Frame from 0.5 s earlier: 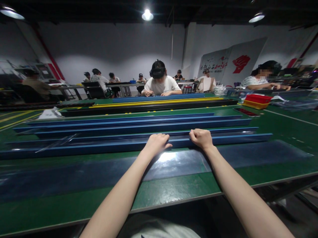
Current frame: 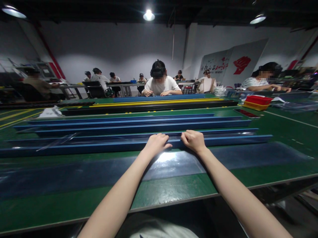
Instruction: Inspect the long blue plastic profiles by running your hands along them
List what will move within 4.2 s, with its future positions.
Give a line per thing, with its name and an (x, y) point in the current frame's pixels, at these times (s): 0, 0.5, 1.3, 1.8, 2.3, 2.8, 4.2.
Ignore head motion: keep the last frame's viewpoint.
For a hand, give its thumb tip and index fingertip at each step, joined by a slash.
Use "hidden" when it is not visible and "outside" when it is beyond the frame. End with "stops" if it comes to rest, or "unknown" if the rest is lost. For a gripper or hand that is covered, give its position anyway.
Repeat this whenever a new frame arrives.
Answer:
long blue plastic channel profile: (142, 143) (142, 143) (149, 143) stops
right hand: (183, 133)/(186, 140) (181, 133)/(183, 139) (189, 132)/(190, 138) (188, 132)/(190, 138) (188, 132)/(190, 138) (188, 132)/(189, 138) (178, 143)/(182, 145)

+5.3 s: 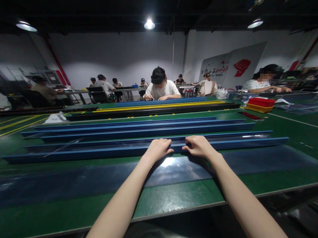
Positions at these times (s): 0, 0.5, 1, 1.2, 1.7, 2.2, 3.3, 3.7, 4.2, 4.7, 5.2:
long blue plastic channel profile: (157, 147) (165, 146) (165, 146) (165, 146) (165, 147) (169, 147) (173, 147) stops
right hand: (184, 147)/(188, 147) (191, 145)/(196, 146) (179, 149)/(184, 147) (179, 149)/(183, 147) (180, 149)/(185, 148) (185, 147)/(190, 148) (184, 148)/(189, 149) (184, 148)/(188, 149) (184, 149)/(184, 145) stops

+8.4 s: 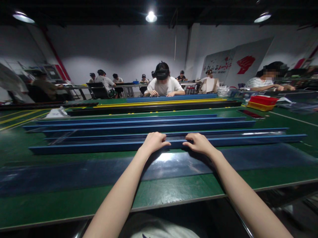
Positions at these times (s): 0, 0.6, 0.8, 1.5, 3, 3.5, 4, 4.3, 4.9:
long blue plastic channel profile: (171, 141) (173, 141) (175, 141) (177, 141) (184, 140) (188, 140) (187, 140) (187, 139) (195, 139)
right hand: (184, 142)/(186, 144) (184, 142)/(188, 144) (184, 142)/(189, 143) (184, 142)/(189, 143) (186, 141)/(191, 143) (188, 141)/(192, 143) (180, 142)/(185, 143) (181, 142)/(187, 143) (189, 141)/(194, 142)

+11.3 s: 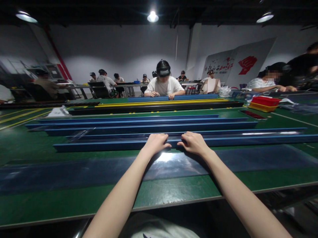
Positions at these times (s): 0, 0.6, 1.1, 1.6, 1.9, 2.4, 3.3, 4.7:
long blue plastic channel profile: (196, 140) (203, 140) (205, 139) (204, 140) (206, 139) (217, 139) stops
right hand: (178, 142)/(184, 143) (185, 142)/(191, 143) (184, 143)/(188, 142) (178, 142)/(183, 142) (180, 142)/(185, 142) (190, 141)/(194, 142) (182, 144)/(182, 141) (182, 144)/(180, 140)

